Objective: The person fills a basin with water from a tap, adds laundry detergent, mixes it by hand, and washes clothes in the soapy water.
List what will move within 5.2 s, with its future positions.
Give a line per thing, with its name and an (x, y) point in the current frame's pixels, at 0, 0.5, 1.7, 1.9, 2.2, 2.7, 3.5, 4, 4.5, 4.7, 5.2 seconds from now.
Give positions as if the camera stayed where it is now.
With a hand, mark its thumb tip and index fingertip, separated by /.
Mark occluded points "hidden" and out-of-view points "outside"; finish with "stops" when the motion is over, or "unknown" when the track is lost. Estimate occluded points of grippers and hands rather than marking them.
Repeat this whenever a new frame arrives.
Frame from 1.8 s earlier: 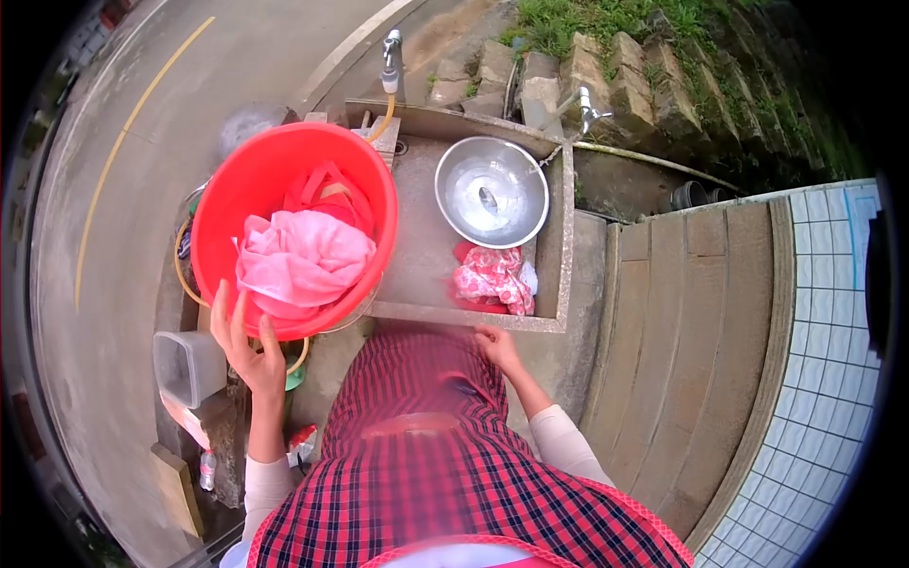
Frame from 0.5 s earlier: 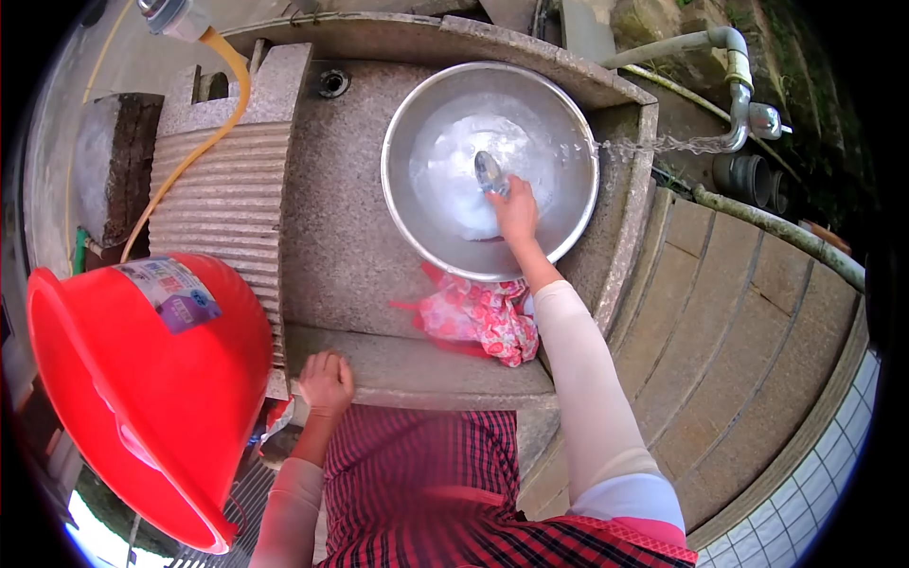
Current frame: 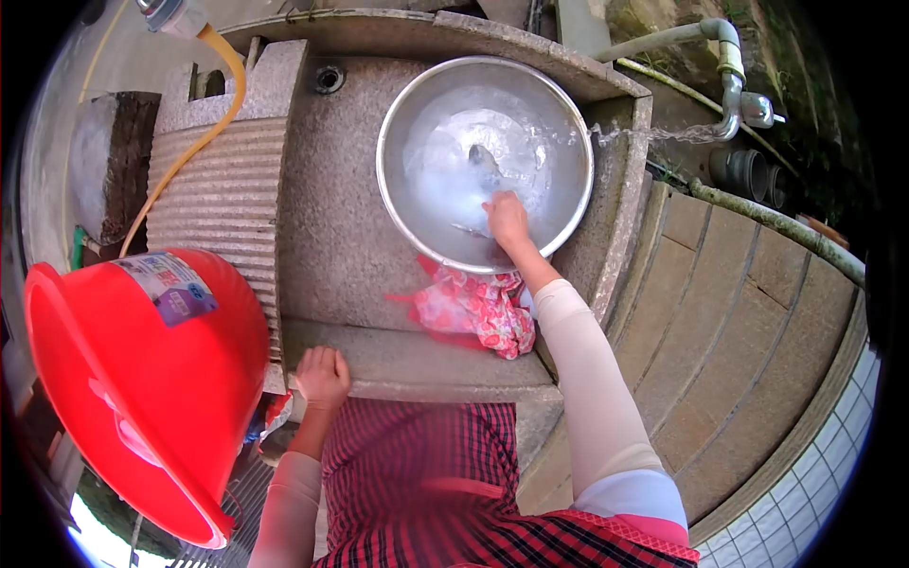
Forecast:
pink floral garment with red trim: (474, 307) (474, 307) (474, 307) (474, 307) (474, 307) (471, 315) (452, 346) (436, 360) (495, 205) (501, 166) (479, 165)
left hand: (338, 355)/(334, 361) (338, 354)/(333, 361) (339, 354)/(334, 360) (338, 353)/(333, 359) (342, 354)/(336, 359) (390, 428)/(387, 413) (330, 338)/(338, 332) (320, 319)/(345, 317) (418, 189)/(420, 192) (469, 209)/(442, 147) (455, 198)/(470, 148)
right hand: (489, 201)/(491, 202) (459, 158)/(460, 160) (479, 196)/(470, 188) (464, 218)/(454, 199) (486, 243)/(483, 228) (496, 343)/(491, 308) (567, 345)/(564, 329) (511, 378)/(513, 340) (593, 217)/(562, 215) (528, 214)/(576, 177) (474, 190)/(477, 157)

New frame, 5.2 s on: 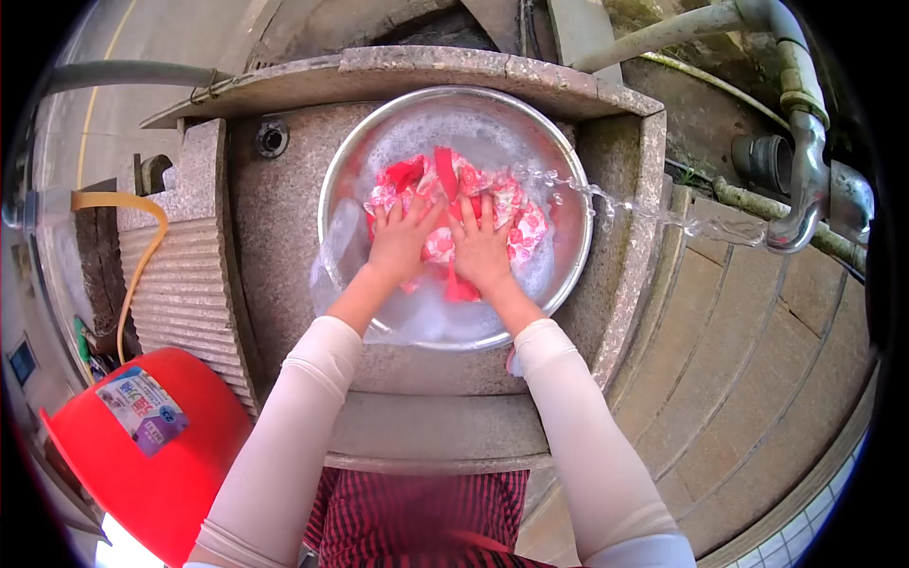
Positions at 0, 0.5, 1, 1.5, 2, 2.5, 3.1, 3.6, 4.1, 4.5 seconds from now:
pink floral garment with red trim: (452, 220) (446, 235) (452, 241) (450, 246) (452, 247) (444, 261) (429, 327) (400, 311) stops
pink towel: (146, 506) (146, 506) (146, 506) (146, 506) (146, 506) (146, 506) (146, 506) (161, 460) (536, 501) (461, 384)
red bra: hidden hidden hidden hidden hidden hidden (138, 420) (138, 420) (154, 437) (188, 356)
left hand: (427, 263)/(438, 202) (432, 237)/(416, 180) (428, 223)/(432, 194) (437, 276)/(430, 254) (431, 230)/(430, 215) (446, 324)/(445, 299) (359, 486)/(347, 462) (336, 554)/(333, 540) (154, 565)/(141, 549) (188, 478)/(158, 454)
right hand: (450, 249)/(449, 210) (459, 256)/(478, 188) (454, 231)/(457, 198) (460, 285)/(452, 255) (450, 245)/(450, 239) (463, 328)/(456, 310) outside (151, 517)/(137, 508) outside outside

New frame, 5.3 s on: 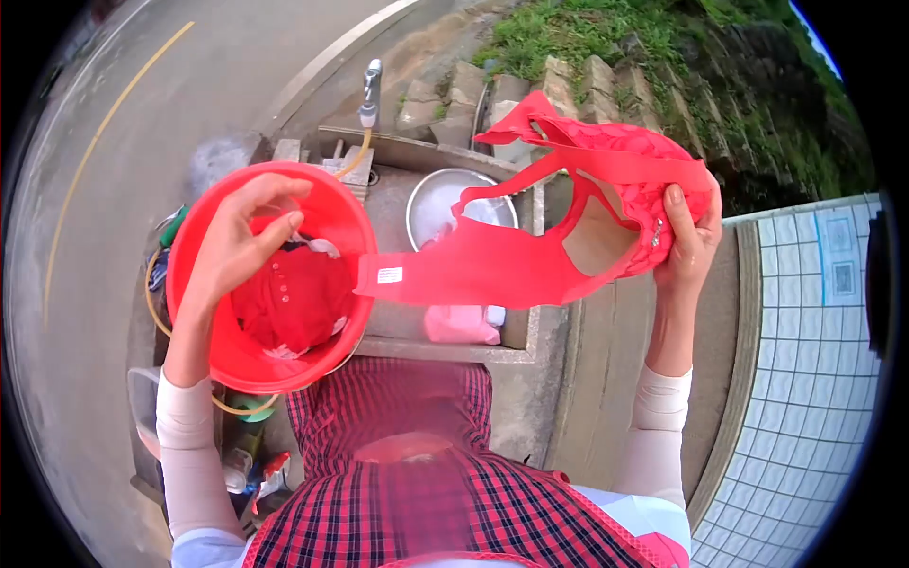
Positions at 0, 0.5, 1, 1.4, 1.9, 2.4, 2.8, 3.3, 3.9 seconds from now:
red bra: (582, 206) (537, 213) (452, 235) (450, 256) (451, 252) (449, 256) (462, 251) (452, 244) (444, 259)
left hand: (297, 220)/(307, 191) (539, 265)/(533, 224) (457, 226)/(449, 206) (444, 226)/(441, 210) (453, 227)/(439, 214) (459, 228)/(445, 222) (474, 225)/(463, 211) (452, 254)/(453, 231) (454, 270)/(460, 231)
right hand: (672, 185)/(680, 160) (580, 195)/(581, 186) (476, 221)/(489, 203) (446, 223)/(451, 208) (461, 231)/(467, 213) (460, 246)/(465, 244) (470, 238)/(475, 228) (459, 254)/(457, 234) (464, 259)/(462, 227)

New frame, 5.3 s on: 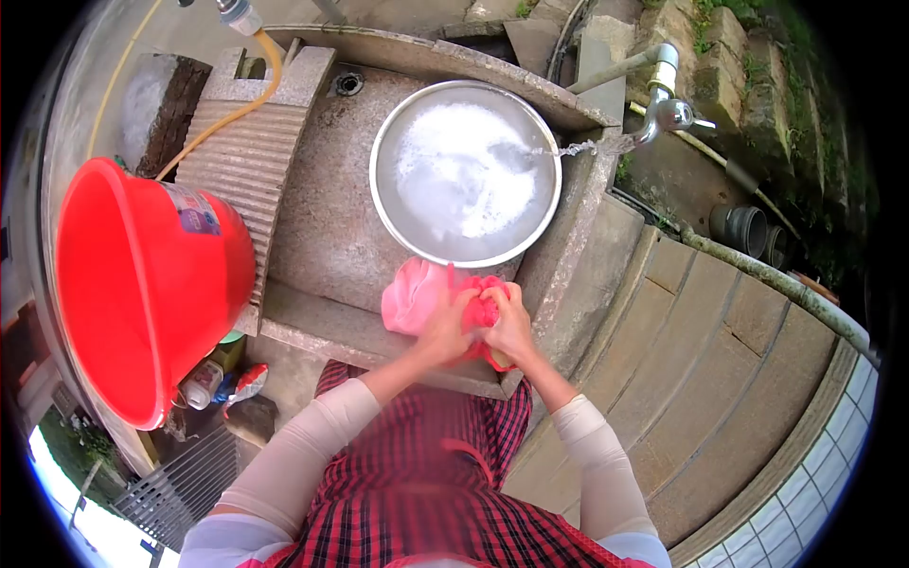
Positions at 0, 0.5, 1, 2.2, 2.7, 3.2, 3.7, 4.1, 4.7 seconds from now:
dark red buttoned garment: hidden (80, 355) (89, 341) (477, 171) (449, 192) (465, 163) (463, 176) (469, 176) (472, 179)
left hand: (473, 331)/(478, 292) (388, 316)/(393, 295) (337, 319)/(341, 304) (453, 179)/(453, 155) (435, 149)/(442, 173) (451, 177)/(451, 149) (447, 161)/(430, 148) (428, 168)/(431, 156) (455, 167)/(453, 160)
right hand: (480, 326)/(488, 295) (109, 340)/(73, 315) (88, 306)/(82, 298) (449, 211)/(459, 170) (468, 183)/(475, 186) (464, 188)/(469, 163) (495, 157)/(477, 160) (507, 197)/(520, 177) (487, 179)/(503, 162)

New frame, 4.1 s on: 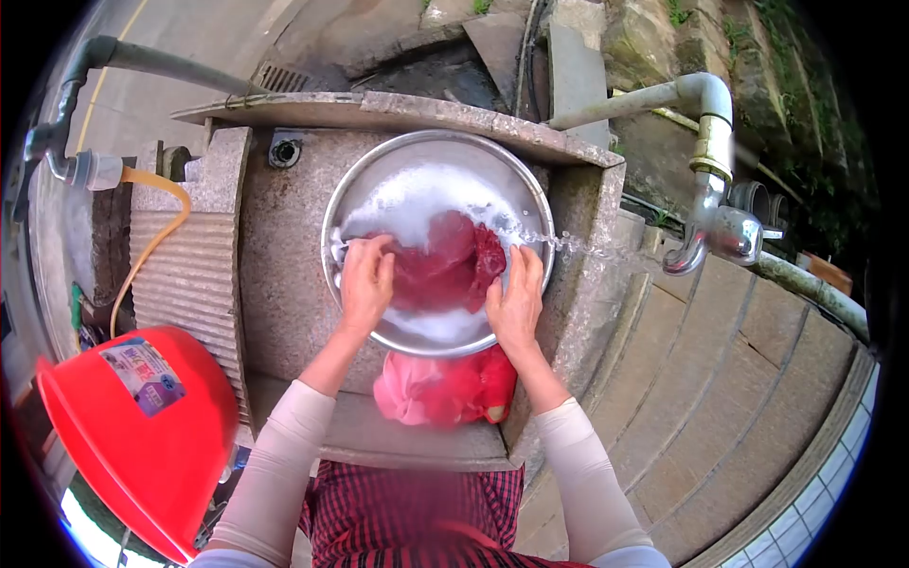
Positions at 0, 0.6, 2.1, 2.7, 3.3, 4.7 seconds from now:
dark red buttoned garment: (440, 264) (447, 255) (415, 277) (378, 309) (402, 328) (255, 552)
left hand: (389, 259)/(391, 242) (424, 241)/(420, 232) (380, 255)/(401, 252) (518, 384)/(518, 375) (406, 312)/(410, 299) (202, 498)/(197, 490)
right hand: (490, 277)/(503, 250) (464, 248)/(481, 222) (408, 290)/(428, 258) (376, 349)/(407, 312) (392, 344)/(419, 312) (173, 436)/(159, 430)

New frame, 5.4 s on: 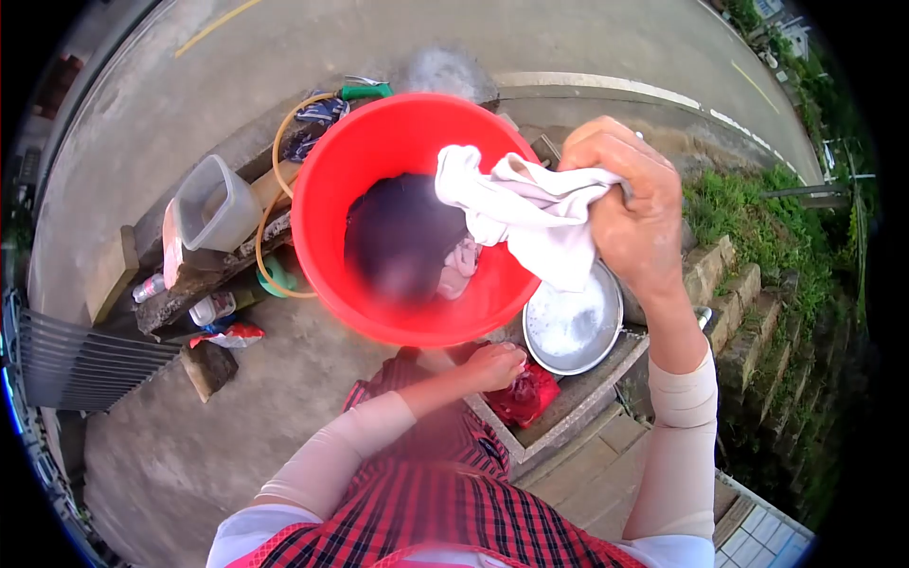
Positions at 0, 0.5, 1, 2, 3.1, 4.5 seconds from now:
pale pink-white cloth: (533, 210) (583, 315) (571, 316) stops
white and grey sock: hidden hidden hidden (607, 353) (629, 406) (662, 436)
white and grey sock: hidden hidden hidden (653, 381) (612, 431) hidden
left hand: (522, 367)/(518, 364) (536, 396)/(539, 387) (450, 263)/(466, 242) (613, 365)/(617, 332) (639, 401)/(640, 392) (639, 456)/(648, 444)
right hand: (601, 192)/(574, 176) (595, 336)/(605, 325) (531, 377)/(533, 369) (657, 397)/(663, 379) (628, 418)/(629, 418) (677, 430)/(669, 420)

